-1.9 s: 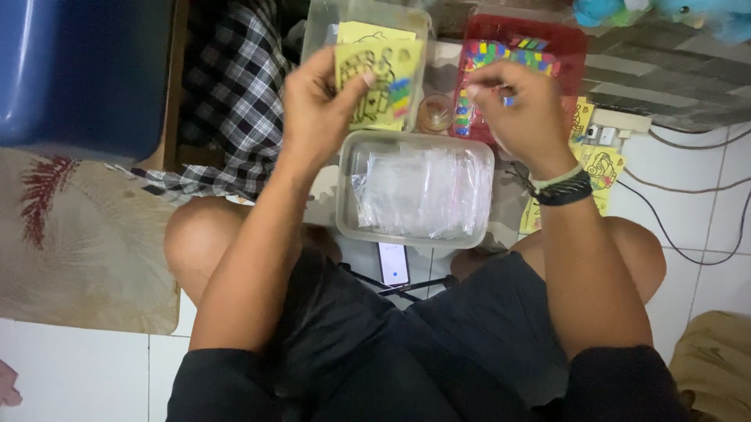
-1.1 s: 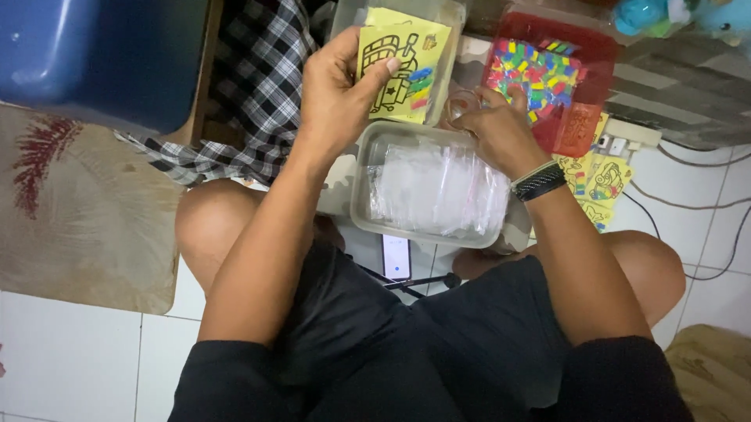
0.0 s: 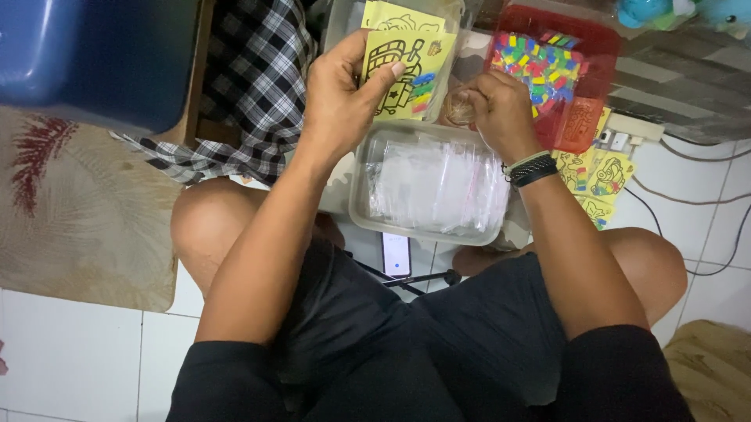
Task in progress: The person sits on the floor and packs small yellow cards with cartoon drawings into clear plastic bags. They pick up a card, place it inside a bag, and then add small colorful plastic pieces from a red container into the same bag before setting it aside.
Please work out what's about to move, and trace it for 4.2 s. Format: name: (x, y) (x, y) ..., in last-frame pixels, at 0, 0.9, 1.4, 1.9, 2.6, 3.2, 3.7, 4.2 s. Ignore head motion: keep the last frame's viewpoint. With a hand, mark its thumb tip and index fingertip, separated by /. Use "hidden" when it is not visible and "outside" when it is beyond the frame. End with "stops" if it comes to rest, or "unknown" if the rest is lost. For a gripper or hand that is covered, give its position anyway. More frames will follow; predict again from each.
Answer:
bagged yellow tank card with colorful pieces: (401, 74) (424, 97) (453, 123) (451, 123) (447, 111) (451, 116) (452, 117) (444, 113)
thin wooden toothpick: (465, 101) (557, 47) (505, 88) (469, 102) hidden hidden hidden hidden
left hand: (396, 69)/(396, 53) (413, 94)/(413, 81) (440, 123)/(445, 106) (440, 124)/(446, 108) (434, 110)/(440, 91) (443, 101)/(448, 96) (439, 116)/(429, 22) (433, 102)/(445, 75)
right hand: (467, 94)/(464, 93) (577, 33)/(594, 38) (521, 70)/(526, 69) (474, 95)/(483, 86) (509, 91)/(524, 46) (483, 96)/(484, 98) (510, 79)/(494, 93) (499, 92)/(549, 17)

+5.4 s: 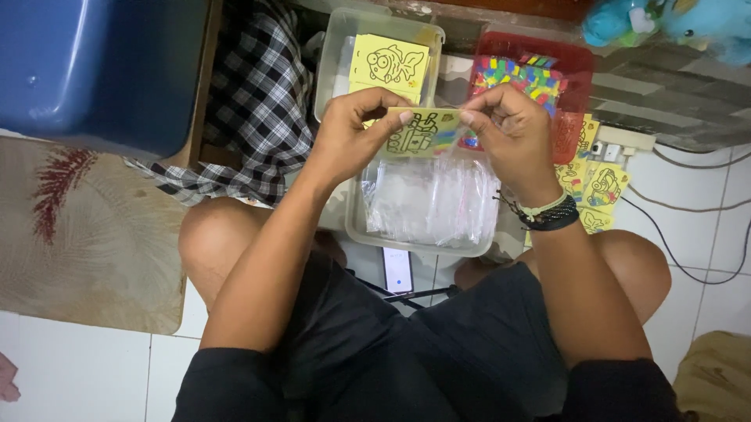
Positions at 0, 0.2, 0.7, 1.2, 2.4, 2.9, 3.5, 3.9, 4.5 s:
bagged yellow tank card with colorful pieces: (422, 131) (428, 132) (426, 122) (430, 113) (632, 214) (601, 189) stops
small clear plastic bag: hidden hidden hidden hidden hidden hidden (417, 193) (448, 169) (441, 158)
left hand: (408, 118)/(409, 115) (405, 127)/(401, 126) (405, 120)/(404, 112) (392, 93)/(403, 101) (388, 221)/(406, 182) (372, 223)/(401, 195) (408, 204)/(417, 193) (438, 190)/(435, 204) (429, 177)/(426, 148)
right hand: (464, 118)/(469, 111) (473, 109)/(479, 103) (463, 121)/(467, 113) (468, 114)/(469, 105) (635, 225)/(636, 220) (599, 200)/(619, 193) (695, 235)/(694, 242) (504, 161)/(514, 106) (456, 162)/(461, 158)

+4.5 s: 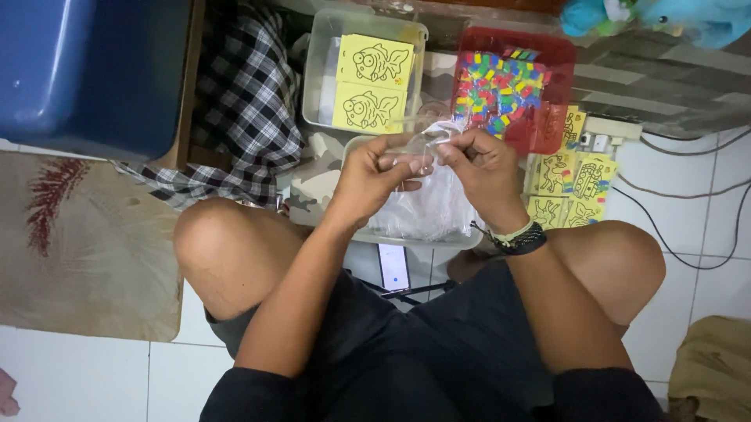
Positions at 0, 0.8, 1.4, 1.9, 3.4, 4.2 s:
yellow fish card: (370, 108) (370, 108) (364, 105) (366, 111) (426, 165) (443, 143)
small clear plastic bag: (427, 147) (426, 154) (334, 76) (304, 91) (440, 213) (408, 154)
left hand: (416, 165)/(412, 138) (423, 173)/(419, 158) (324, 92)/(316, 64) (304, 87)/(291, 55) (446, 203)/(466, 183) (410, 159)/(401, 138)
right hand: (442, 150)/(447, 146) (433, 163)/(433, 155) (377, 107)/(369, 86) (368, 98)/(380, 76) (447, 170)/(453, 171) (440, 134)/(447, 136)

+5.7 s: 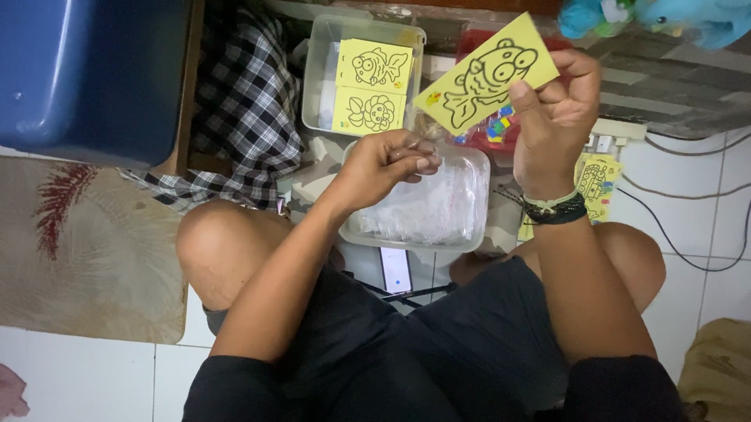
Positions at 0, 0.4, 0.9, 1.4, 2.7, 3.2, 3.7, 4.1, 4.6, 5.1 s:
yellow fish card: (486, 76) (484, 77) (476, 82) (436, 135) (384, 125) (383, 122) (391, 125) (399, 135) (416, 145) (421, 150)
small clear plastic bag: (431, 142) (430, 141) (430, 141) (434, 136) (389, 120) (386, 116) (395, 118) (402, 129) (420, 140) (426, 142)
strip of colorful plastic pieces: hidden hidden hidden hidden hidden (499, 106) (532, 87) (535, 89) (489, 101) (467, 122)
left hand: (425, 163)/(430, 154) (420, 162)/(430, 144) (420, 162)/(433, 140) (421, 163)/(427, 153) (376, 129)/(376, 119) (376, 126)/(377, 116) (381, 130)/(383, 119) (391, 141)/(395, 125) (402, 151)/(402, 140) (405, 160)/(405, 141)
right hand: (517, 89)/(554, 61) (517, 90)/(545, 50) (510, 94)/(542, 63) (471, 118)/(477, 104) (494, 120)/(508, 114) (506, 124)/(499, 103) (544, 88)/(558, 77) (557, 74)/(547, 66) (504, 102)/(516, 91) (466, 129)/(463, 117)

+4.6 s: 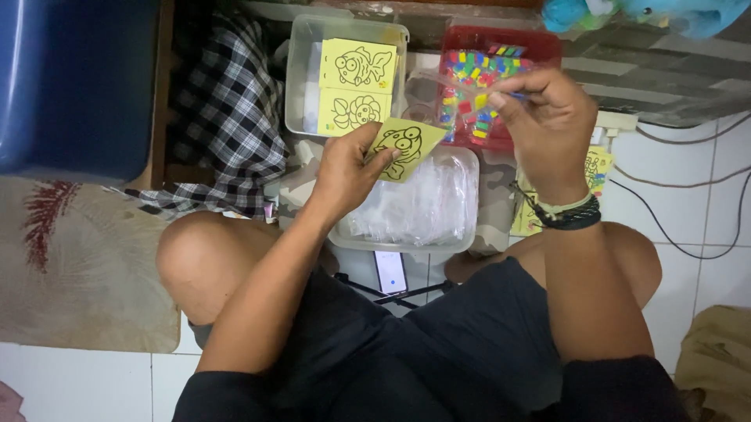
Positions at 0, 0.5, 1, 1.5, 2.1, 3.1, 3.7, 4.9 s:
yellow fish card: (405, 148) (409, 153) (418, 158) (415, 158) (353, 105) (354, 111) (399, 138) (395, 130)
small clear plastic bag: (408, 143) (414, 145) (420, 153) (418, 152) (356, 101) (356, 108) (403, 132) (397, 124)
strip of colorful plastic pieces: (476, 102) (455, 124) (443, 136) (433, 160) (374, 107) (375, 113) (415, 141) (412, 138)
thin wooden toothpick: hidden hidden hidden hidden hidden (426, 100) (450, 73) hidden
left hand: (391, 155)/(390, 144) (394, 164)/(394, 144) (399, 170)/(400, 152) (405, 166)/(403, 153) (343, 110)/(338, 86) (346, 114)/(343, 100) (384, 145)/(385, 126) (382, 140)/(381, 127)
right hand: (492, 102)/(504, 90) (454, 131)/(451, 119) (448, 134)/(439, 120) (450, 136)/(446, 112) (429, 135)/(418, 124) (434, 105)/(433, 98) (472, 68)/(475, 58) (448, 99)/(467, 36)

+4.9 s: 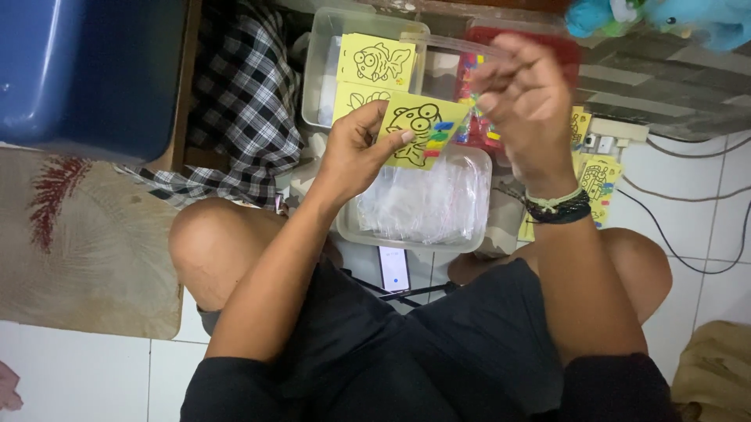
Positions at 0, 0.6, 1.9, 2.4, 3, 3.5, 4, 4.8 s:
yellow fish card: (421, 130) (434, 148) (412, 140) (419, 136) (420, 136) (424, 144) (421, 129) (457, 101)
small clear plastic bag: (424, 124) (434, 141) (414, 135) (420, 133) (420, 136) (424, 144) (421, 129) (457, 101)
strip of colorful plastic pieces: (438, 138) (436, 161) (402, 159) (408, 149) (413, 159) (417, 166) (412, 157) (447, 135)
left hand: (408, 139)/(407, 126) (414, 130)/(418, 130) (402, 127)/(411, 106) (400, 126)/(408, 110) (397, 127)/(398, 123) (399, 133)/(401, 120) (397, 127)/(393, 119) (393, 117)/(402, 115)
right hand: (479, 101)/(501, 40) (447, 125)/(447, 132) (443, 132)/(448, 105) (450, 126)/(451, 113) (451, 129)/(452, 126) (460, 111)/(460, 110) (452, 119)/(460, 115) (494, 104)/(500, 95)

